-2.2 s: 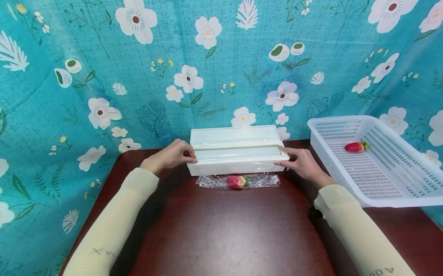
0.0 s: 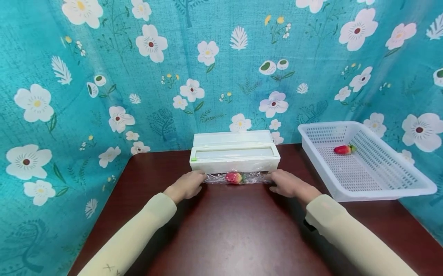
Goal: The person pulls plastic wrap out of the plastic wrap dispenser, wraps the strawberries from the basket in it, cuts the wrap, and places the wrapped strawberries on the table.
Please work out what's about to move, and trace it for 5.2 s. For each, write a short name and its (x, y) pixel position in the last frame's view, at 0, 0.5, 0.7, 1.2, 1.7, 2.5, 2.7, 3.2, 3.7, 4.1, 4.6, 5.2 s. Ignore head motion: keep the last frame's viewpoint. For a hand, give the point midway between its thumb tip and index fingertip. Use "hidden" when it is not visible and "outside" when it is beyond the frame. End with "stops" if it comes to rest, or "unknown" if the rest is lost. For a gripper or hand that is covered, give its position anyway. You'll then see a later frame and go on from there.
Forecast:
red strawberry: (235, 178) (235, 178) (235, 179) (234, 190) (233, 188) (236, 192) (236, 192) (236, 190) stops
sheet of clear plastic wrap: (237, 177) (237, 178) (236, 178) (237, 185) (235, 184) (236, 187) stops
left hand: (207, 185) (207, 183) (207, 184) (201, 194) (203, 196) (204, 196) (204, 196) (205, 190) (205, 188) (206, 187) (209, 190) (208, 191)
right hand: (270, 185) (274, 184) (273, 184) (278, 194) (274, 191) (278, 193) (278, 192) (277, 187) (275, 183) (274, 181) (271, 188) (274, 188)

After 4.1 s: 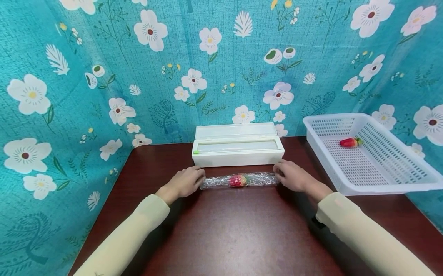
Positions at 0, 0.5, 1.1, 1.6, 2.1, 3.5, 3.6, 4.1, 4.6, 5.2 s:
red strawberry: (238, 181) (238, 181) (240, 183) (240, 185) (240, 183) (242, 186) (242, 189) stops
sheet of clear plastic wrap: (239, 180) (238, 180) (240, 182) (240, 184) (240, 183) (242, 186) (242, 189) (242, 189) (239, 188) (239, 189)
left hand: (209, 181) (212, 185) (211, 185) (212, 186) (214, 182) (214, 189) (215, 192) (217, 193) (225, 192) (224, 193)
right hand: (278, 176) (274, 183) (277, 183) (276, 182) (276, 180) (275, 188) (277, 189) (275, 190) (257, 190) (257, 192)

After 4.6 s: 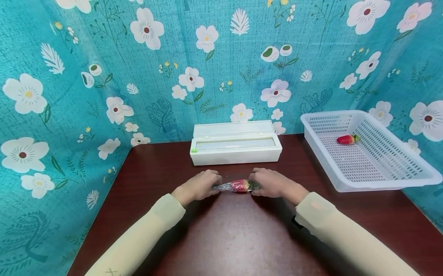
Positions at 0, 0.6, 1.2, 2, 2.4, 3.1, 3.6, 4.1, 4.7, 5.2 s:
left hand: (223, 190) (223, 191) (223, 190) (229, 185) (232, 187) (238, 185) stops
right hand: (255, 188) (255, 189) (257, 188) (253, 183) (253, 184) (250, 182) (250, 183) (249, 184) (244, 184) (242, 186)

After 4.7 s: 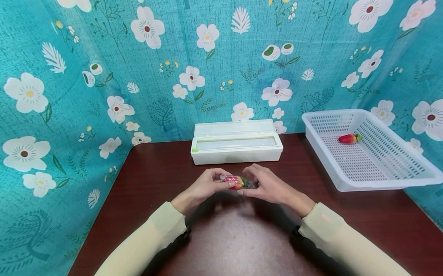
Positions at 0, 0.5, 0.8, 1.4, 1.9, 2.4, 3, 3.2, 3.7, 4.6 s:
sheet of clear plastic wrap: (236, 182) (236, 183) (236, 183) (236, 183) (236, 183) (235, 181) (240, 175) (240, 175) (241, 174) (241, 179)
right hand: (245, 184) (242, 185) (243, 185) (244, 184) (243, 184) (244, 181) (262, 173) (265, 174) (265, 175) (253, 179)

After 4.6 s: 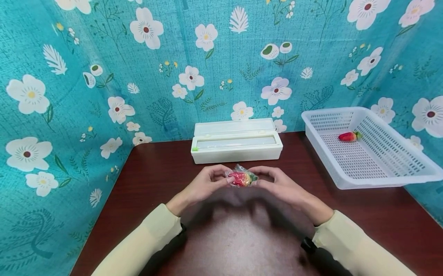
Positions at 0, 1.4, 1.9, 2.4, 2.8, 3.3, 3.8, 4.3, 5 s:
red strawberry: (241, 179) (242, 185) (241, 186) (241, 187) (241, 188) (241, 184) (240, 186) (238, 188) (217, 181)
sheet of clear plastic wrap: (241, 177) (242, 185) (241, 186) (241, 187) (241, 188) (241, 184) (240, 186) (238, 188) (217, 181)
left hand: (238, 178) (242, 187) (240, 187) (240, 185) (241, 188) (239, 189) (238, 190) (238, 188) (213, 181)
right hand: (253, 178) (246, 189) (248, 188) (249, 187) (248, 189) (249, 185) (249, 186) (247, 188) (248, 183)

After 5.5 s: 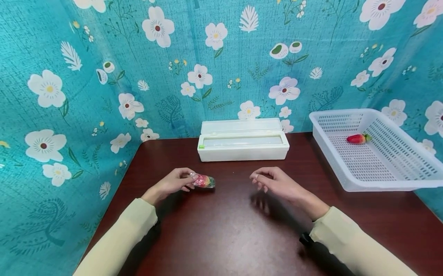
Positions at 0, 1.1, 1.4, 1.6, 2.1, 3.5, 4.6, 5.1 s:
red strawberry: (203, 181) (190, 178) (187, 176) (187, 176) (188, 176) hidden (189, 177) (189, 177)
sheet of clear plastic wrap: (203, 181) (190, 178) (187, 176) (187, 176) (188, 176) hidden (188, 178) (188, 178)
green slide cutter of the dispenser: (201, 146) (201, 146) (201, 146) (201, 146) (201, 146) (202, 147) (234, 146) (273, 146)
left hand: (200, 177) (186, 173) (183, 172) (183, 171) (183, 171) (210, 154) (236, 155) (276, 156)
right hand: (256, 178) (260, 177) (261, 177) (262, 178) (264, 181) (313, 146) (368, 135) unknown

